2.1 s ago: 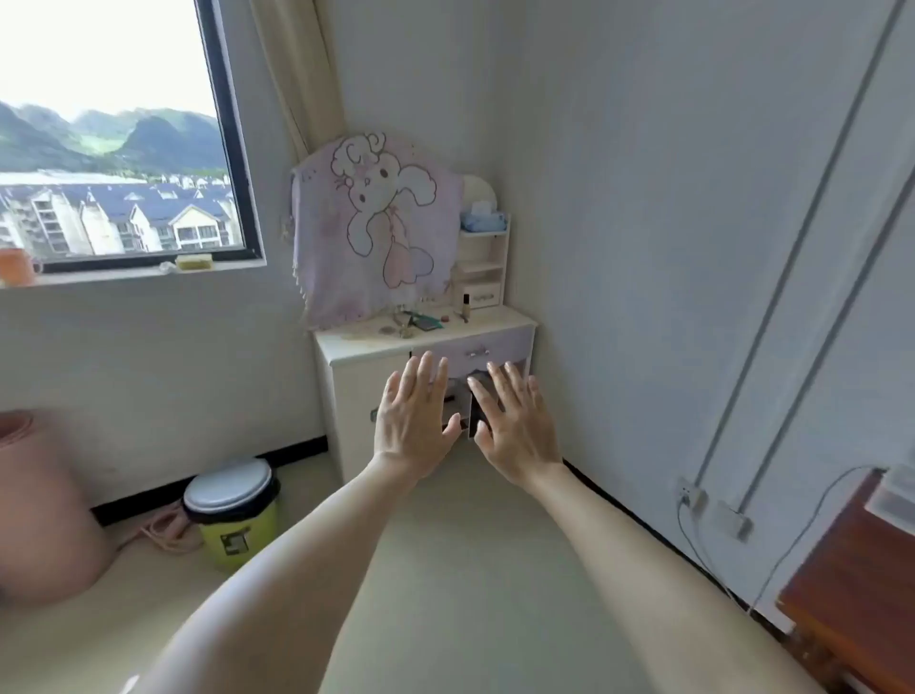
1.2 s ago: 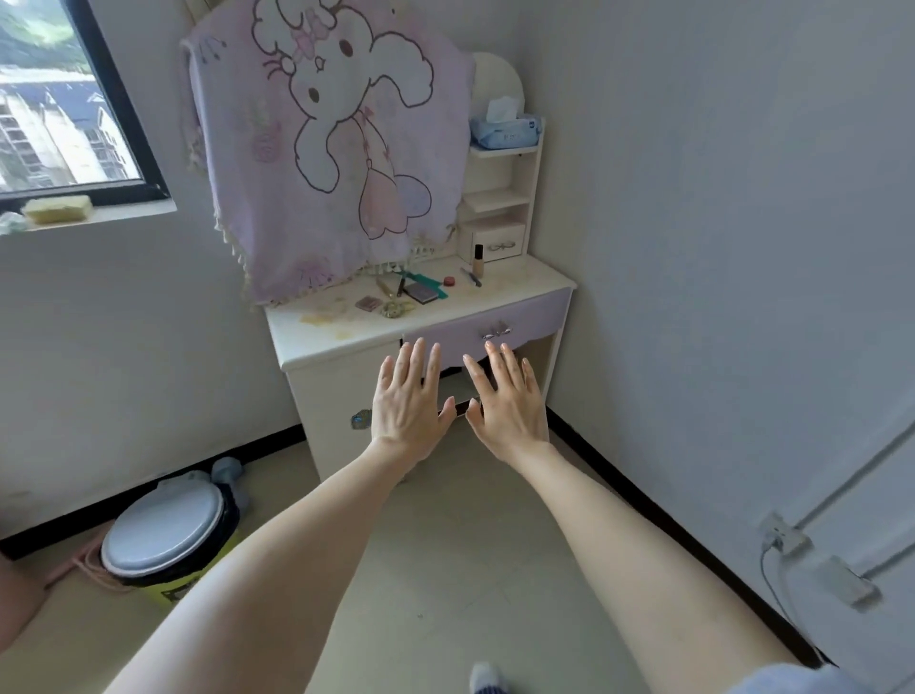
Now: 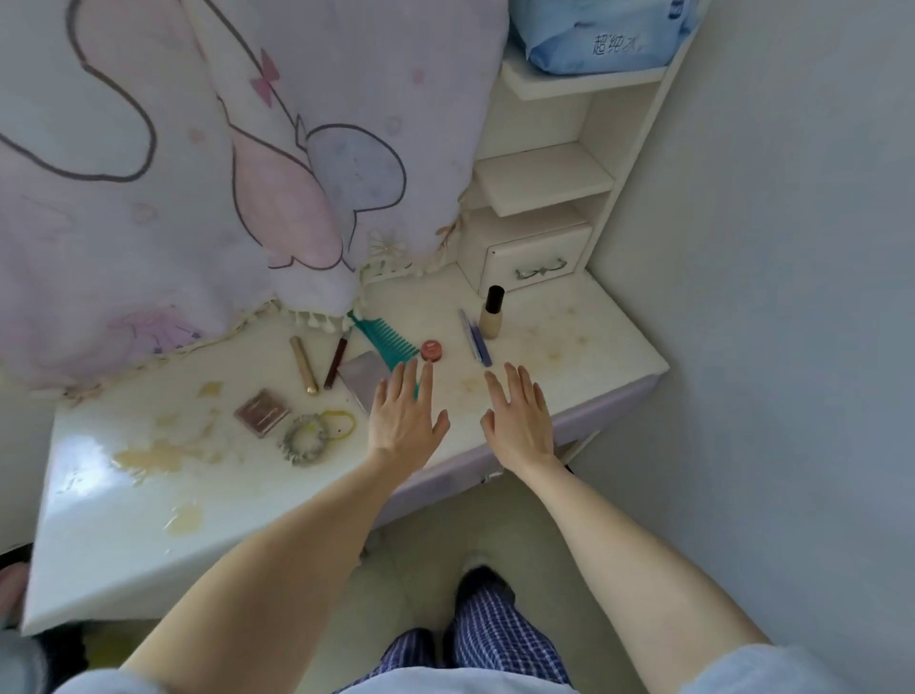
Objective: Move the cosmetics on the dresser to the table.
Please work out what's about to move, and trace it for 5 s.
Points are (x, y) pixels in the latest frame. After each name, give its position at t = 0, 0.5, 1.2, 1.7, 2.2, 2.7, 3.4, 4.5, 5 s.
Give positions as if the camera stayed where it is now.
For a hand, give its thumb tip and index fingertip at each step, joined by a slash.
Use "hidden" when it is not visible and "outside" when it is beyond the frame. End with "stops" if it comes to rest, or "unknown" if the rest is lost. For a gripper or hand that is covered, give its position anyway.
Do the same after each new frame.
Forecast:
foundation bottle with black cap: (492, 312) (492, 312) (495, 307) (513, 300) (595, 336) outside hidden hidden hidden
white and blue cosmetic pencils: (475, 339) (475, 339) (476, 317) (478, 308) (553, 302) outside hidden hidden hidden
left hand: (445, 404)/(424, 355) (487, 332)/(467, 314) (473, 332)/(465, 332) (476, 321)/(465, 317) (547, 309)/(537, 306) (901, 631)/(882, 620) unknown
right hand: (487, 405)/(493, 364) (493, 324)/(504, 295) (484, 317)/(486, 303) (503, 299)/(505, 304) (579, 328)/(581, 327) outside unknown

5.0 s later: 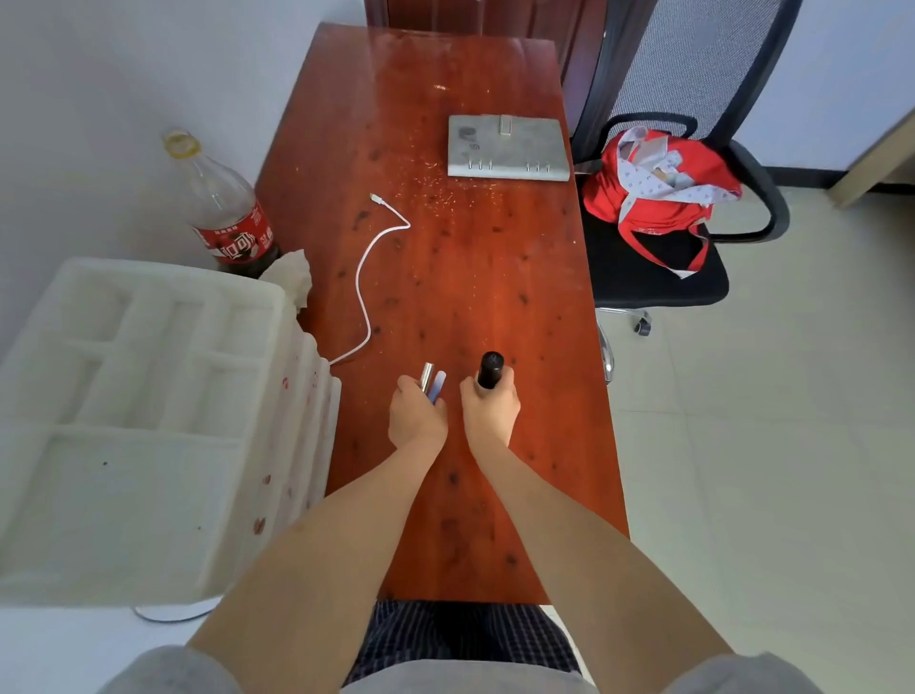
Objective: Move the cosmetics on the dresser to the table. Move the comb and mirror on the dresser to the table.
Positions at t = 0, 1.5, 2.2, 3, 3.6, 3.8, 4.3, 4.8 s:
foundation bottle with black cap: (489, 375) (477, 405) stops
white and blue cosmetic pencils: (432, 385) (435, 421) stops
left hand: (439, 396)/(420, 391) (448, 453)/(422, 398) outside unknown
right hand: (471, 384)/(479, 379) (498, 449)/(515, 401) outside unknown

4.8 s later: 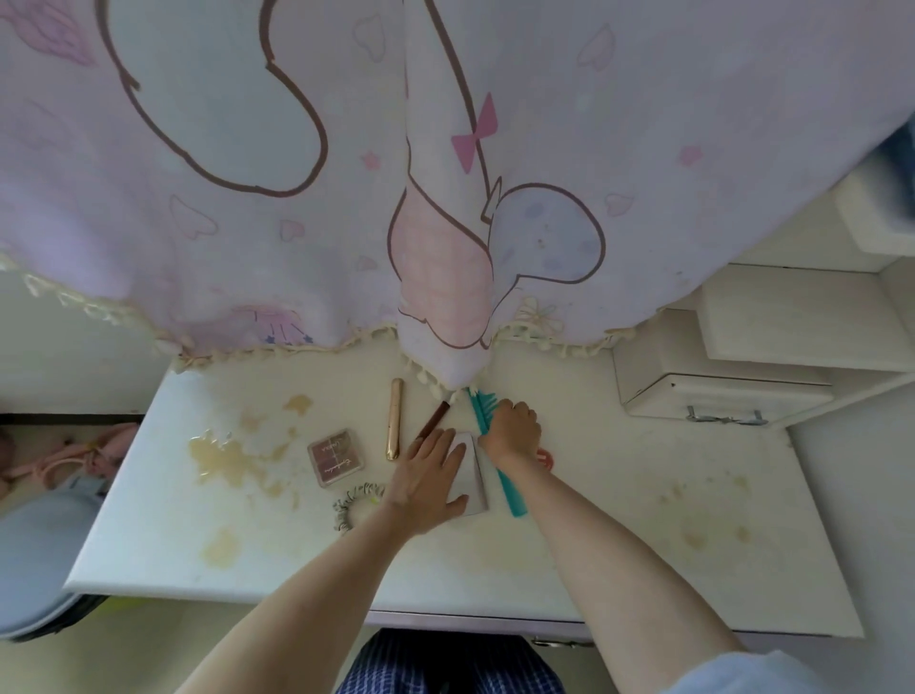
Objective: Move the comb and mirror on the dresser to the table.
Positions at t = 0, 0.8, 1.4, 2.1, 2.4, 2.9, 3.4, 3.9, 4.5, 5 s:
teal combs: (496, 444) (500, 421) (558, 433) outside outside hidden hidden hidden hidden hidden
small rectangular mirror: (463, 477) (463, 457) (498, 444) (643, 590) outside hidden hidden hidden hidden hidden
left hand: (463, 519)/(453, 465) (486, 483)/(442, 433) (520, 475)/(478, 393) (639, 635)/(668, 526) outside unknown
right hand: (486, 434)/(500, 414) (513, 438)/(517, 421) (558, 425)/(561, 419) outside outside unknown

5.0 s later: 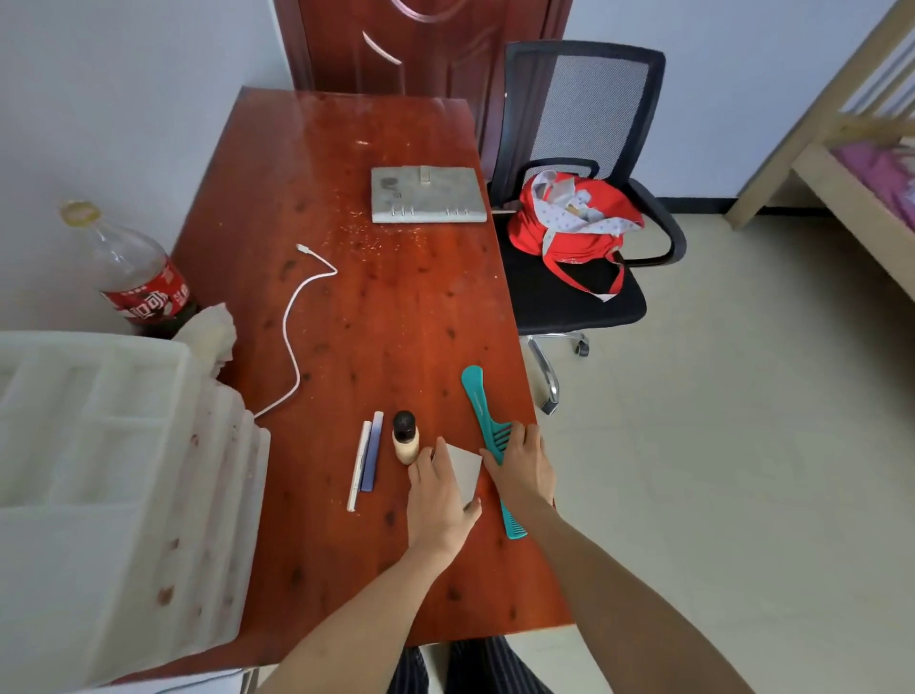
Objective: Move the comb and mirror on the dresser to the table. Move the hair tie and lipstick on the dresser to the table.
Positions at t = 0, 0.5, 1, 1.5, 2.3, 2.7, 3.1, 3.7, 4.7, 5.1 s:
small rectangular mirror: (460, 475) (451, 474) (453, 442) stops
left hand: (482, 486)/(438, 432) (469, 527)/(470, 492) (478, 470)/(474, 429) (445, 429)/(427, 375) unknown
right hand: (483, 444)/(511, 426) (489, 479)/(483, 450) (492, 480)/(482, 449) (466, 416)/(458, 378) outside unknown

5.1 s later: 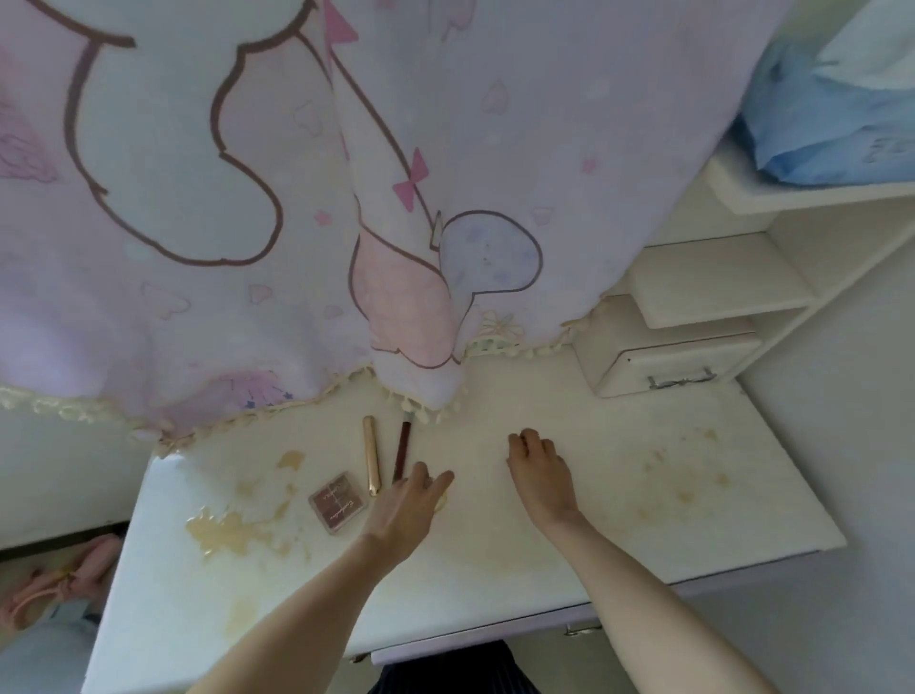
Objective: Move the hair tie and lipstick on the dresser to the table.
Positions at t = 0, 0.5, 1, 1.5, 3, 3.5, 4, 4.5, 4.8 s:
scrunchie and yellow hair tie: (435, 502) (547, 547) hidden hidden hidden hidden hidden hidden hidden
left hand: (410, 510)/(441, 478) (556, 552)/(536, 537) outside unknown
right hand: (529, 501)/(523, 472) (618, 611)/(633, 598) outside unknown

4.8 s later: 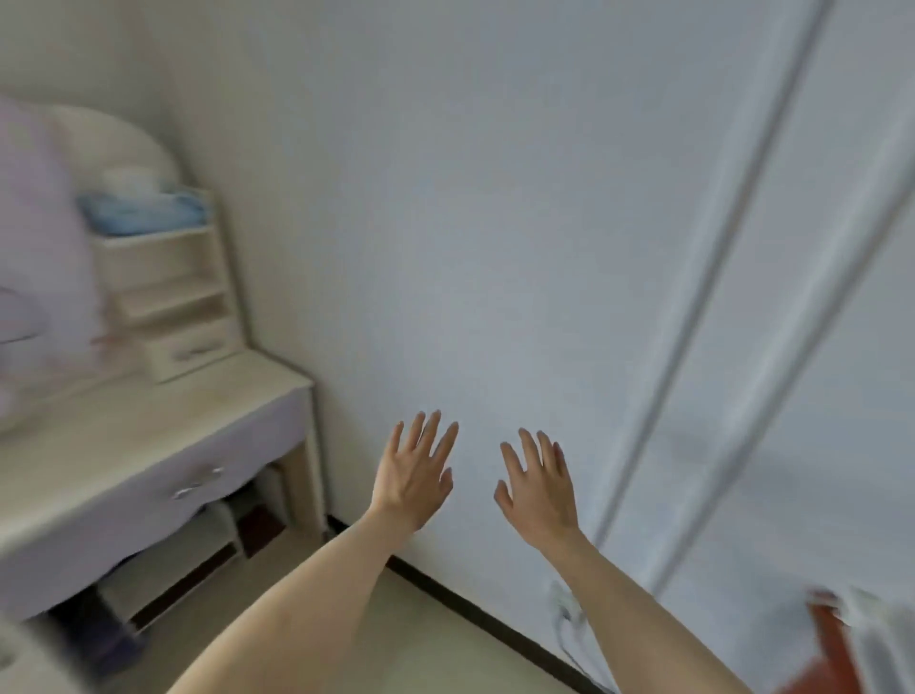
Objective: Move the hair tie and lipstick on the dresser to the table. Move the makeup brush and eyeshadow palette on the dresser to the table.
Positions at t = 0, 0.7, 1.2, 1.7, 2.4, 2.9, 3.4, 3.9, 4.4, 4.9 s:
gold and dark red makeup brushes: hidden outside outside outside outside (29, 446) (255, 396) (496, 480) outside outside
small square eyeshadow palette: hidden outside outside outside outside outside (109, 483) (338, 524) (723, 591) outside
left hand: (455, 460)/(455, 411) outside outside outside outside outside (191, 398)/(211, 361) (413, 480)/(454, 441) (718, 597)/(782, 571) outside
right hand: (503, 498)/(509, 459) (57, 491)/(53, 451) outside outside outside (36, 448)/(49, 443) (245, 407)/(261, 405) (476, 490)/(509, 501) outside outside

